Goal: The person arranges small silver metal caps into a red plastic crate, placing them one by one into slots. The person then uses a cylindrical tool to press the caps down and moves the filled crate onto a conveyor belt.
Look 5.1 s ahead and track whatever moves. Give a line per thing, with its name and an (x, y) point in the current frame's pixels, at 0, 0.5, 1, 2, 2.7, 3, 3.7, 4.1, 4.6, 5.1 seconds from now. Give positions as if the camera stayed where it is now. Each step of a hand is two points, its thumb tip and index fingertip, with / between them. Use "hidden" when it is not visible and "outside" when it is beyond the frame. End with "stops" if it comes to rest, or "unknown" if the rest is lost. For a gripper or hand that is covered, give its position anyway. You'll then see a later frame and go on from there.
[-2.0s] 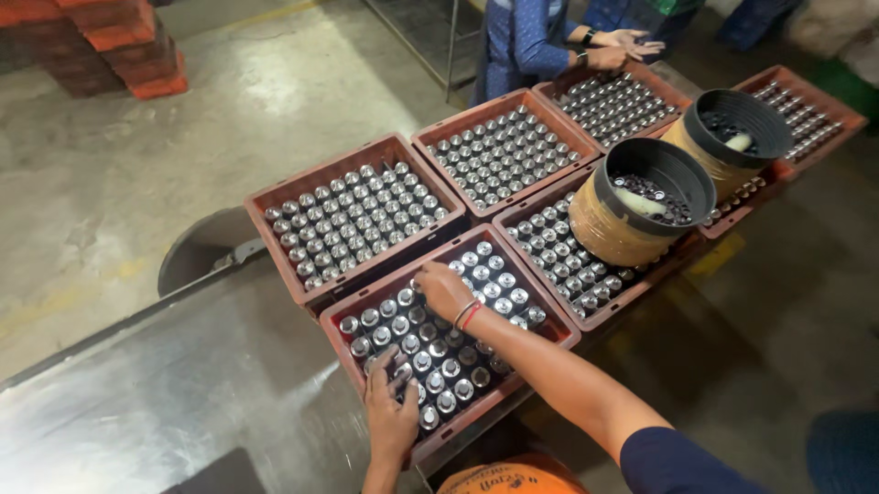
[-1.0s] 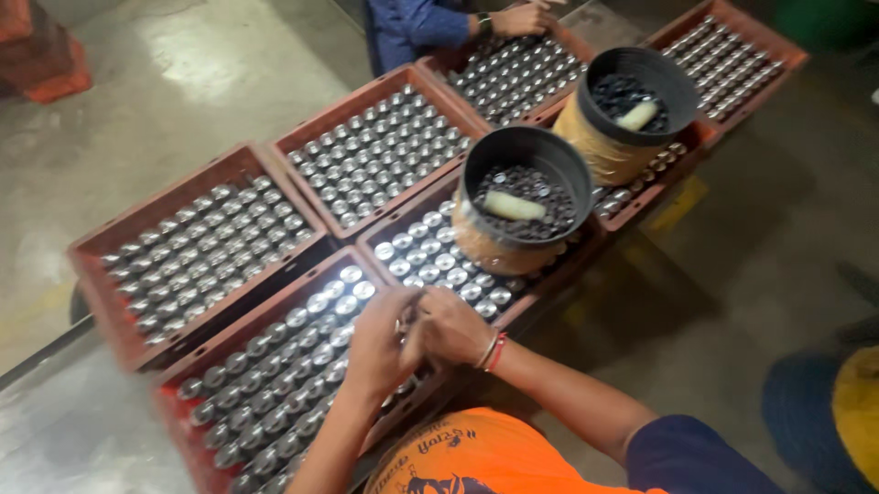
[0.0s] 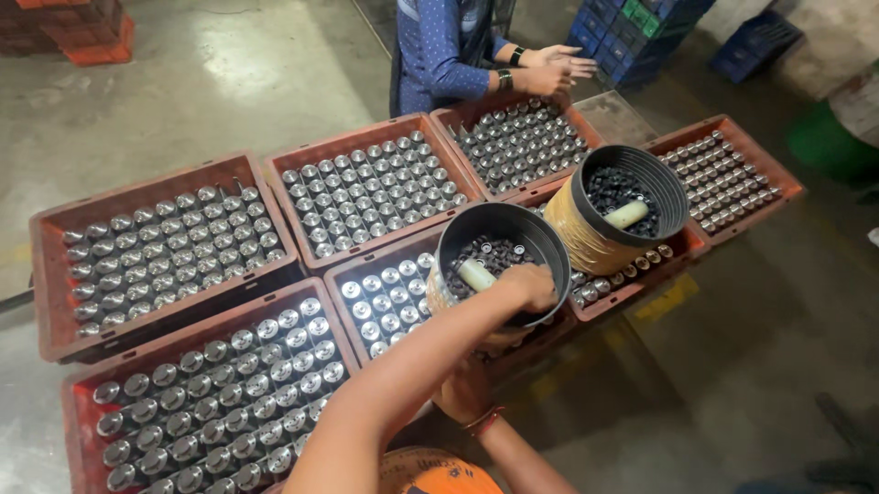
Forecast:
handful of small metal caps: hidden (531, 241) (511, 255) (203, 421) (235, 386) (230, 380) (226, 377) (235, 386) (221, 388) (228, 395)
left hand: (556, 291)/(544, 274) (539, 236)/(536, 237) (518, 247)/(513, 246) (192, 394)/(203, 399) (231, 356)/(232, 355) (217, 354)/(225, 358) (220, 359)/(228, 353) (236, 360)/(243, 371) (211, 355)/(229, 371) (225, 369)/(230, 365)
right hand: (421, 371)/(423, 345) (418, 371)/(421, 352) (430, 357)/(433, 351) (252, 337)/(258, 326) (233, 360)/(234, 348) (228, 348)/(232, 343) (248, 341)/(229, 331) (224, 371)/(213, 359) (241, 346)/(249, 342) (214, 385)/(209, 368)

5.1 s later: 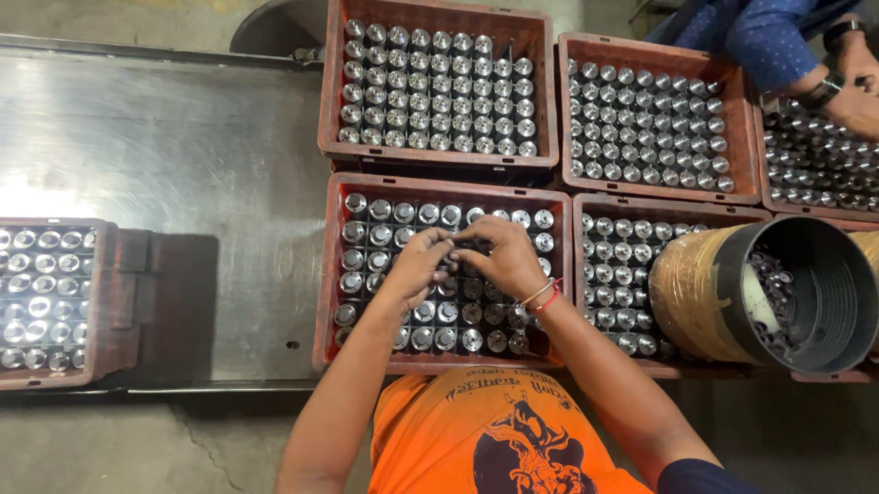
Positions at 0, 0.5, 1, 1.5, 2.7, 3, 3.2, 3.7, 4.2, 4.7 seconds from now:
handful of small metal caps: (444, 266) (443, 240) hidden hidden (464, 246) (465, 248) (473, 251) (475, 258) (463, 255) (482, 281)
left hand: (452, 242)/(455, 241) (458, 230)/(459, 226) (464, 217)/(463, 219) (459, 214)/(456, 214) (462, 230)/(475, 233) (469, 224)/(480, 232) (476, 226)/(485, 240) (475, 228)/(487, 237) (465, 218)/(474, 244) (492, 244)/(492, 279)
right hand: (457, 257)/(457, 239) (478, 241)/(479, 233) (474, 268)/(468, 250) (480, 274)/(472, 243) (521, 221)/(530, 220) (528, 230)/(536, 234) (526, 223)/(531, 229) (498, 247)/(500, 237) (510, 267)/(504, 254) (497, 275)/(498, 259)

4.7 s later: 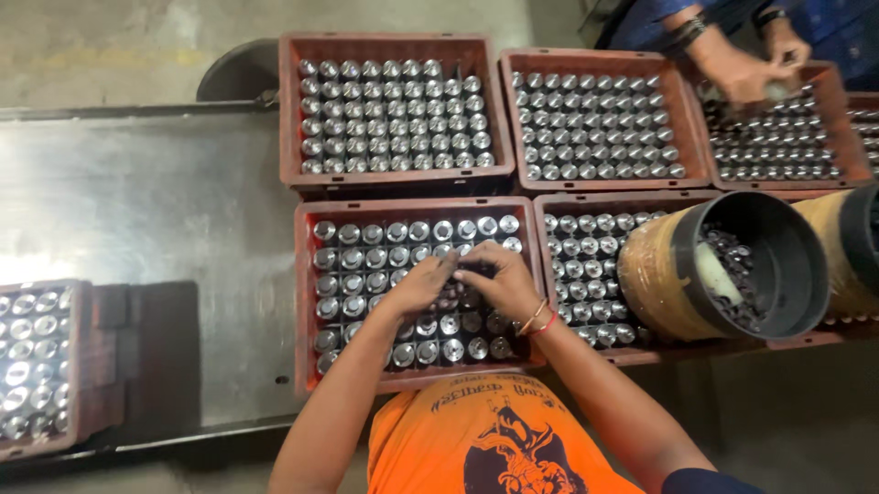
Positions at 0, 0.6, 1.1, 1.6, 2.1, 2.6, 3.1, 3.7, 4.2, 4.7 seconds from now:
handful of small metal caps: (448, 288) (428, 267) (442, 281) (406, 252) (432, 269) (399, 251) (398, 250) (436, 262) (436, 268) (441, 261)
left hand: (452, 251)/(458, 285) (433, 246)/(443, 250) (461, 283)/(462, 275) (423, 243)/(423, 249) (451, 267)/(443, 266) (407, 229)/(407, 238) (391, 233)/(405, 231) (447, 267)/(445, 256) (437, 260)/(444, 256) (457, 259)/(454, 252)
right hand: (459, 280)/(458, 264) (471, 276)/(472, 275) (459, 273)/(460, 269) (452, 283)/(447, 275) (451, 274)/(447, 269) (459, 310)/(459, 309) (427, 306)/(426, 298) (458, 265)/(454, 259) (487, 244)/(495, 244) (492, 271)/(489, 252)

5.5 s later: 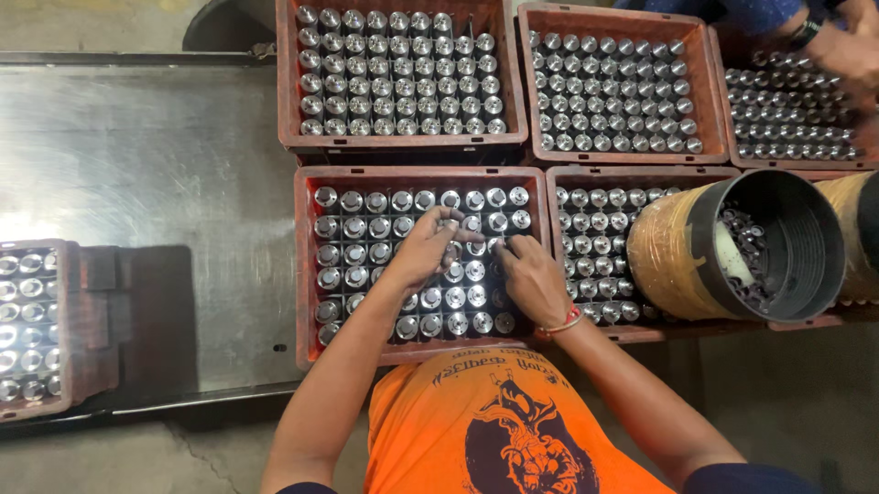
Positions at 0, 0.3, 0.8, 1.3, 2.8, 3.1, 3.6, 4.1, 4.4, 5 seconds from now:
handful of small metal caps: (449, 247) (459, 253) (438, 241) (439, 239) (460, 257) (462, 277) (444, 247) (459, 253) (467, 266) (450, 248)
left hand: (453, 226)/(460, 223) (472, 229)/(475, 237) (441, 221)/(452, 216) (444, 213)/(450, 222) (470, 239)/(465, 199) (479, 264)/(481, 224) (445, 234)/(452, 228) (467, 231)/(461, 233) (481, 245)/(472, 248) (455, 217)/(456, 226)
right hand: (504, 255)/(500, 249) (490, 267)/(492, 244) (490, 269)/(477, 256) (486, 284)/(478, 273) (506, 215)/(511, 212) (478, 274)/(471, 255) (517, 220)/(523, 219) (500, 249)/(502, 225) (493, 260)/(498, 245) (524, 237)/(524, 235)

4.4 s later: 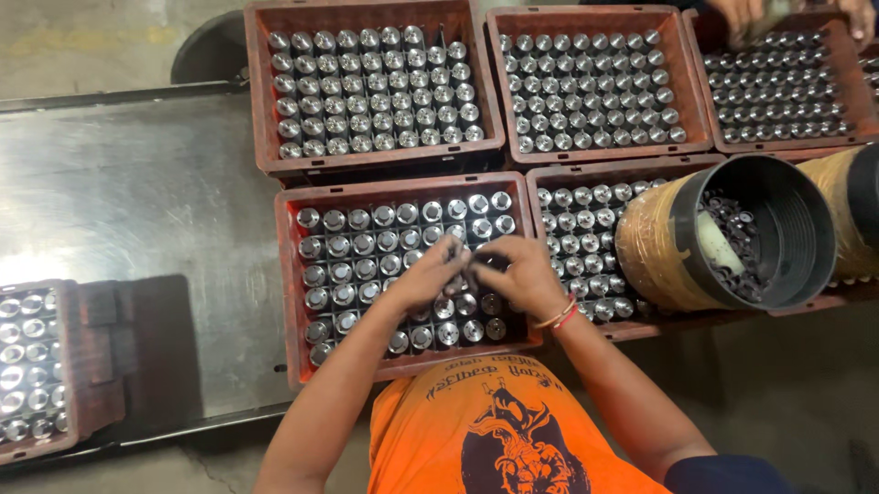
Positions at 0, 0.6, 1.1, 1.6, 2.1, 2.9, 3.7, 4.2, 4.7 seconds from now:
handful of small metal caps: (455, 274) (436, 258) (431, 253) (434, 251) (460, 268) (457, 269) (441, 263) stops
left hand: (467, 252)/(459, 256) (438, 226)/(441, 236) (428, 222)/(432, 237) (434, 225)/(442, 240) (476, 255)/(470, 260) (465, 264)/(476, 250) (454, 249)/(453, 247) (436, 251)/(441, 239) (444, 245)/(448, 244)
right hand: (478, 267)/(483, 252) (510, 240)/(510, 238) (519, 268)/(513, 250) (492, 271)/(486, 249) (470, 280)/(475, 256) (498, 302)/(493, 289) (520, 266)/(520, 259) (516, 301)/(514, 277) (517, 292)/(513, 280)

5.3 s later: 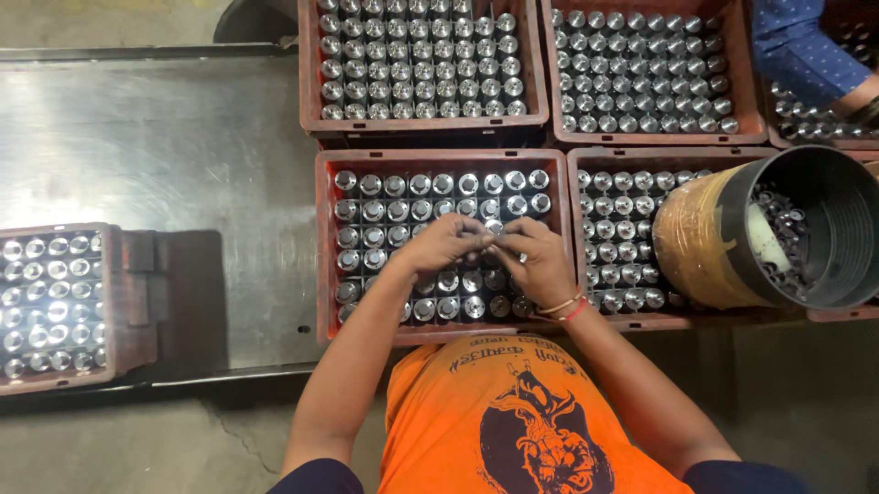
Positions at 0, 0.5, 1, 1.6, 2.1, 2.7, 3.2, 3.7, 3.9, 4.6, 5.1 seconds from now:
handful of small metal caps: (468, 246) (433, 208) (455, 216) (477, 235) (463, 229) (506, 264) (431, 205) (486, 233) (500, 250) (529, 258) (497, 244)
left hand: (492, 241)/(492, 251) (437, 201)/(439, 192) (461, 210)/(455, 206) (483, 222)/(485, 216) (463, 216)/(471, 207) (517, 271)/(516, 256) (418, 180)/(428, 188) (493, 225)/(501, 212) (507, 253)/(504, 184) (529, 257)/(549, 227) (504, 227)/(518, 222)
right hand: (490, 250)/(488, 237) (479, 286)/(482, 284) (479, 272)/(481, 264) (498, 245)/(501, 240) (498, 294)/(508, 295) (522, 269)/(521, 264) (522, 303)/(525, 285) (531, 249)/(529, 234) (517, 249)/(520, 235) (544, 254)/(545, 250) (558, 297)/(560, 300)

